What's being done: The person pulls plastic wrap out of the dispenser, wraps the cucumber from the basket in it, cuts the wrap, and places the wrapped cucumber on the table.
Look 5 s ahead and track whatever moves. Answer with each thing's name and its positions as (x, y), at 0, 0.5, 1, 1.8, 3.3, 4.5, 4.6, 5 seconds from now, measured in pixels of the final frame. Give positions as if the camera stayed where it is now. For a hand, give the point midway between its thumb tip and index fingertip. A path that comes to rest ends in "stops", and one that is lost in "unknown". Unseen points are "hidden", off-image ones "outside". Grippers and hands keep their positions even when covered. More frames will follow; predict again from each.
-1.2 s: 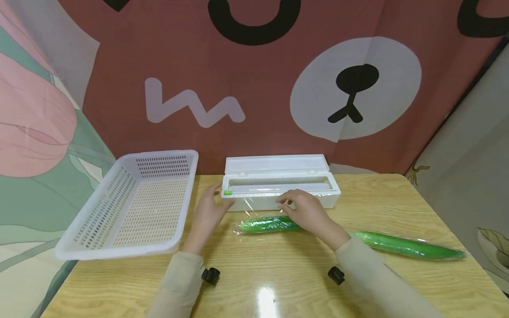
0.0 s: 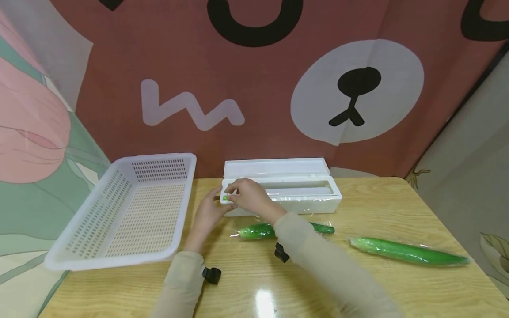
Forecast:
right hand: (227, 197) (226, 198) (229, 199) (236, 199) (268, 197) (279, 197) stops

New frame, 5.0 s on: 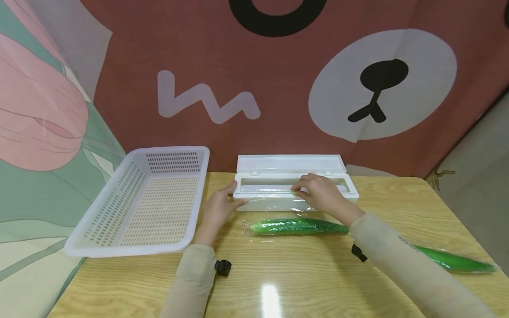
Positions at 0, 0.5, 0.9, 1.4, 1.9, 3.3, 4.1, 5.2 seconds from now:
green cutter slider: hidden (302, 192) (309, 192) (318, 192) hidden hidden (354, 193) (353, 193)
left hand: (243, 190) (243, 190) (243, 190) (243, 190) (243, 191) (243, 190) (244, 190) (248, 217)
right hand: (295, 194) (302, 194) (311, 194) (319, 194) (319, 194) (349, 193) (347, 197) (362, 220)

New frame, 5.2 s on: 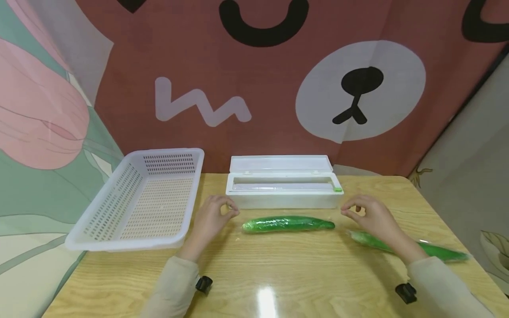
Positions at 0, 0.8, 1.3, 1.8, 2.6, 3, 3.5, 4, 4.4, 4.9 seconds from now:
cucumber in plastic wrap: (288, 223) (288, 223) (287, 222) (287, 222) (284, 222) (284, 224) (286, 225) (286, 225) (289, 216) (312, 210)
left hand: (240, 213) (241, 229) (237, 224) (252, 224) (249, 222) (248, 219) (247, 222) (247, 226) (246, 216) (268, 212)
right hand: (345, 214) (342, 233) (342, 223) (325, 224) (324, 225) (326, 223) (326, 223) (326, 222) (333, 215) (357, 206)

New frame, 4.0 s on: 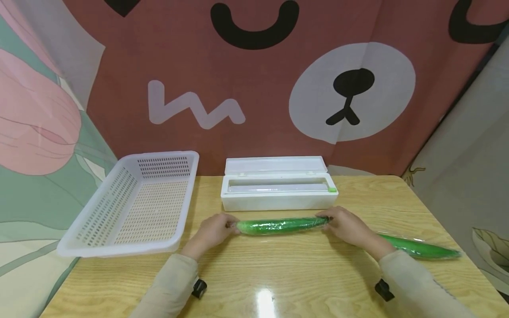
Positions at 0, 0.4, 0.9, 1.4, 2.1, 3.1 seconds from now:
cucumber in plastic wrap: (282, 226) (285, 217) (307, 210) (339, 209) (379, 217) (380, 225)
left hand: (242, 228) (242, 218) (264, 214) (295, 208) (336, 211) (340, 223)
right hand: (322, 222) (328, 215) (352, 205) (387, 208) (432, 223) (435, 232)

